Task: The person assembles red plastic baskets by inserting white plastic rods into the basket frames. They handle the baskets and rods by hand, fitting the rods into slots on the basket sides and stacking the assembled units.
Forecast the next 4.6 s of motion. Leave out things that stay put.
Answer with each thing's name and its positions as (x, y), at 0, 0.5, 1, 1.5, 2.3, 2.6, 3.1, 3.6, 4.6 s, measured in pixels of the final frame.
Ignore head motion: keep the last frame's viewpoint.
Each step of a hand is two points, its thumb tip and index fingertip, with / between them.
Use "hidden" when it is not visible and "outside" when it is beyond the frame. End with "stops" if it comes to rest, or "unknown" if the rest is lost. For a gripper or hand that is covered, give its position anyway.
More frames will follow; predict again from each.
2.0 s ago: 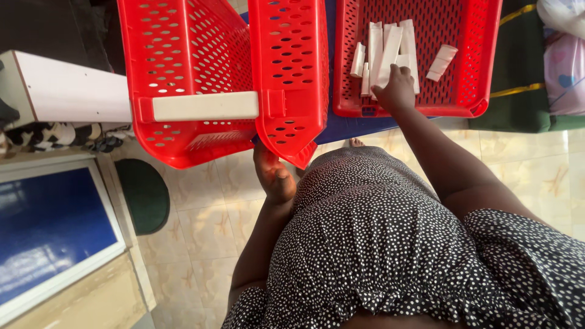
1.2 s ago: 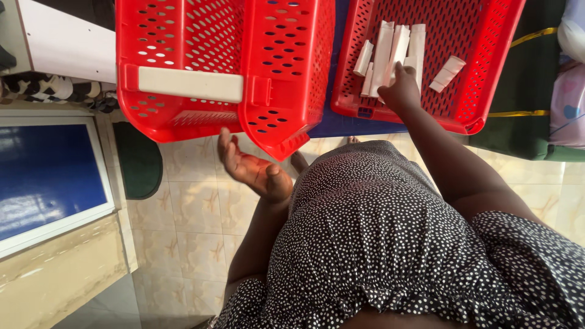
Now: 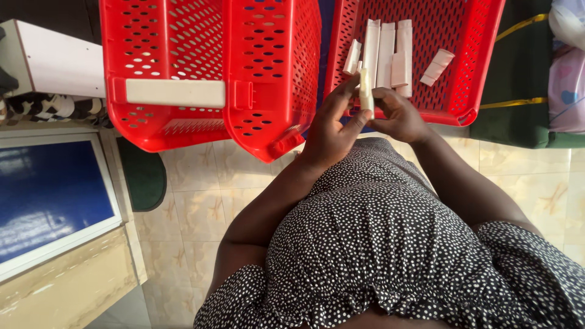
red two-tier basket assembly: (212, 73) (212, 73) (212, 73) (212, 73) (205, 47) (212, 46) (214, 42) (212, 38) (219, 41)
flat white plastic rod: (366, 90) (354, 103) (346, 103) (343, 118) outside outside outside outside outside
left hand: (369, 114)/(359, 76) (352, 111)/(346, 87) (331, 112)/(327, 91) (319, 128)/(315, 102) (309, 88)/(263, 32) (301, 94)/(266, 40) (294, 93)/(278, 43) (297, 87)/(270, 30) (306, 1)/outside
right hand: (366, 122)/(363, 96) (355, 127)/(353, 97) (360, 119)/(355, 100) (387, 129)/(365, 110) outside outside outside outside outside

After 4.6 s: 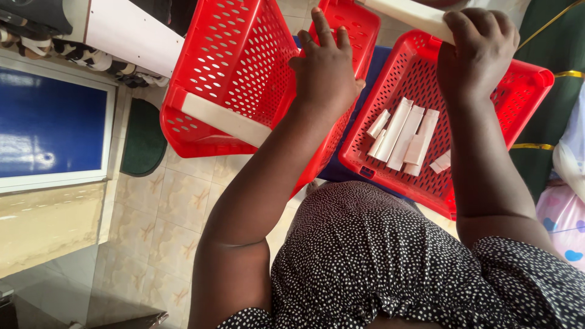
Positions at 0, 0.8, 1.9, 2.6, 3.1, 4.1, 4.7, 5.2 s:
red two-tier basket assembly: (270, 82) (269, 82) (270, 83) (269, 85) (261, 93) (256, 120) (252, 117) (253, 115)
flat white plastic rod: (413, 16) (416, 27) (422, 21) (422, 23) (422, 72) (335, 185) (318, 186) (316, 186)
left hand: (359, 83)/(340, 24) (358, 83)/(338, 23) (358, 86)/(342, 25) (358, 87)/(342, 25) (354, 75)/(331, 25) (273, 154)/(279, 136) (268, 153)/(276, 136) (266, 153)/(270, 143)
right hand: (462, 41)/(452, 25) (446, 49)/(446, 29) (449, 37)/(457, 22) (445, 40)/(452, 23) (454, 103)/(435, 79) (377, 196)/(383, 170) (355, 192)/(366, 173) (353, 189)/(363, 169)

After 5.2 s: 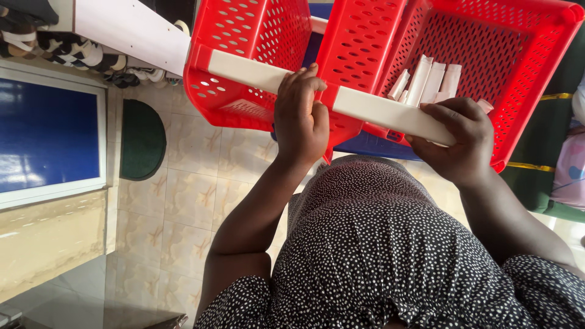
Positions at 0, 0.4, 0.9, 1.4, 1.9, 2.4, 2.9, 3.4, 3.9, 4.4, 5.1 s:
red two-tier basket assembly: (294, 62) (298, 61) (291, 60) (288, 52) (287, 41) (262, 60) (273, 76) (275, 83) stops
flat white plastic rod: (395, 116) (403, 116) (405, 114) (407, 122) (387, 133) (369, 142) (373, 147) (409, 149) stops
rounded white plastic rod: (419, 80) (419, 80) (419, 80) (419, 80) (419, 80) (419, 80) (419, 80) (419, 80) (429, 77) (433, 76) (474, 134)
left hand: (314, 100)/(321, 86) (315, 95)/(320, 80) (354, 46)/outside (353, 32)/outside (318, 66)/(307, 52) (314, 116)/(303, 110) (321, 141)/(315, 137) (363, 170)/(362, 160) (418, 131)/(413, 118) (414, 131)/(403, 115) (409, 138)/(411, 132)
right hand: (410, 134)/(424, 107) (411, 140)/(426, 106) (416, 99)/(396, 90) (373, 103)/(362, 86) (359, 104)/(385, 37) (364, 99)/(367, 60) (382, 120)/(381, 110) (412, 112)/(412, 108) (401, 130)/(411, 91) (410, 118)/(413, 95) (540, 132)/(498, 123)

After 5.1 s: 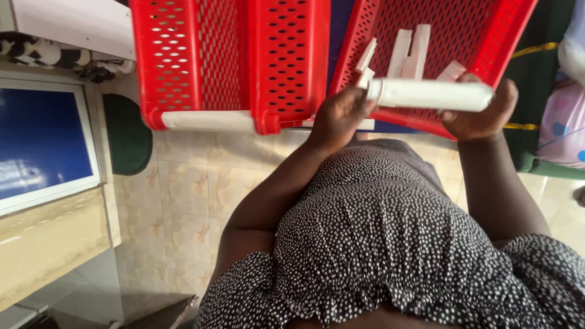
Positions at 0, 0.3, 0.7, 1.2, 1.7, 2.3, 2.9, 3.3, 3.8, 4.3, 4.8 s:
red two-tier basket assembly: (230, 62) (230, 62) (244, 69) (250, 63) (251, 60) (249, 59) (243, 54) (248, 39) (227, 39) (226, 31) (215, 32)
flat white plastic rod: (364, 124) (364, 124) (319, 130) (322, 128) (323, 127) (323, 127) (314, 128) (326, 113) (317, 97) (342, 22) outside
rounded white plastic rod: (430, 94) (387, 114) (357, 109) (360, 107) (354, 109) (351, 110) (351, 109) (352, 98) (337, 112) (335, 111) (342, 98)
left hand: (371, 105)/(375, 100) (335, 144)/(333, 128) (303, 126)/(283, 100) (300, 121)/(286, 92) (303, 123)/(291, 93) (302, 123)/(291, 92) (296, 100)/(260, 51) (296, 43)/outside (262, 59)/(224, 21) (266, 77)/(236, 56) (274, 84)/(247, 69)
right hand: (506, 88)/(463, 82) (444, 101)/(438, 97) (410, 97)/(409, 93) (410, 98)/(413, 93) (402, 101)/(403, 93) (389, 104)/(401, 96) (412, 86)/(375, 85) (343, 75)/(334, 73) (334, 80)/(325, 64) (320, 77)/(320, 36) (386, 49)/(344, 56)

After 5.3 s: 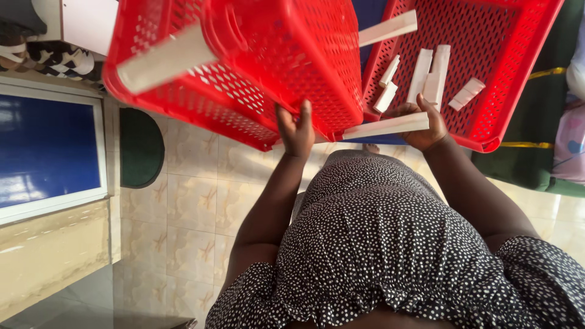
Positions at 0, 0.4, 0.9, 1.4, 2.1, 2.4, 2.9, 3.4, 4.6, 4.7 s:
red two-tier basket assembly: (242, 64) (245, 66) (265, 66) (278, 62) (278, 68) (278, 68) (277, 72) (275, 73) (279, 70) (280, 72)
flat white plastic rod: (388, 28) (391, 23) (405, 12) outside (399, 13) (407, 10) (396, 20) stops
rounded white plastic rod: (386, 126) (395, 121) (411, 114) (416, 99) (409, 108) (398, 112) (402, 117) stops
flat white plastic rod: (420, 76) (420, 76) (430, 70) (423, 57) (429, 46) (421, 60) (403, 89) (412, 59) (402, 69) (406, 77)
left hand: (307, 103)/(296, 93) (313, 111)/(311, 108) (333, 120)/(327, 111) (340, 114)/(310, 96) (328, 116)/(304, 99) (308, 121)/(309, 122) (299, 109)/(310, 119) (303, 107)/(311, 97) (308, 116)/(319, 106) (309, 114)/(319, 107)
right hand: (422, 92)/(402, 104) (429, 92)/(421, 101) (417, 83)/(419, 88) (404, 87)/(430, 51) (428, 59)/(417, 54) (448, 103)/(426, 82) (448, 88)/(433, 73) (455, 40)/(434, 29) (447, 81)/(430, 43) (444, 82)/(431, 48)

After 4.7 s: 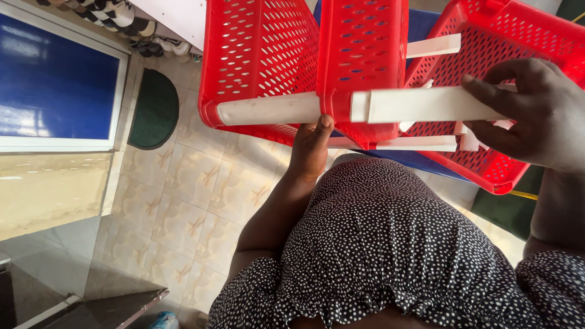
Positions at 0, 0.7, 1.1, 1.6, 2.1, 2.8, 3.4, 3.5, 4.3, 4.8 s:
red two-tier basket assembly: (306, 69) (304, 69) (305, 69) (303, 70) (304, 65) (302, 50) (302, 52) (302, 55) (306, 62) (306, 68)
flat white plastic rod: (433, 46) (432, 43) (433, 43) (429, 43) (438, 40) (461, 31) (459, 34) (457, 35) (439, 42) (435, 43)
rounded white plastic rod: (417, 143) (416, 141) (417, 141) (413, 141) (422, 138) (439, 133) (437, 134) (437, 135) (423, 137) (419, 139)
flat white plastic rod: (431, 104) (432, 112) (446, 108) (444, 103) (577, 36) (492, 89) (458, 100) stops
rounded white plastic rod: (470, 138) (470, 138) (470, 138) (470, 138) (470, 138) (470, 138) (526, 90) (539, 85) (528, 106) (467, 91)
left hand: (325, 117)/(337, 112) (324, 117)/(338, 100) (327, 116)/(339, 111) (326, 115)/(343, 104) (324, 120)/(334, 124) (322, 124)/(322, 133) (329, 125)/(330, 111) (331, 124)/(334, 106) (333, 114)/(339, 118) (329, 107)/(341, 113)
right hand: (469, 117)/(464, 80) (500, 101)/(493, 92) (528, 90)/(505, 81) (524, 85)/(531, 74) (567, 60)/(568, 41) (459, 120)/(465, 116) (454, 130)/(478, 124) (461, 125)/(479, 120) (486, 143)/(494, 101) (502, 99)/(509, 71)

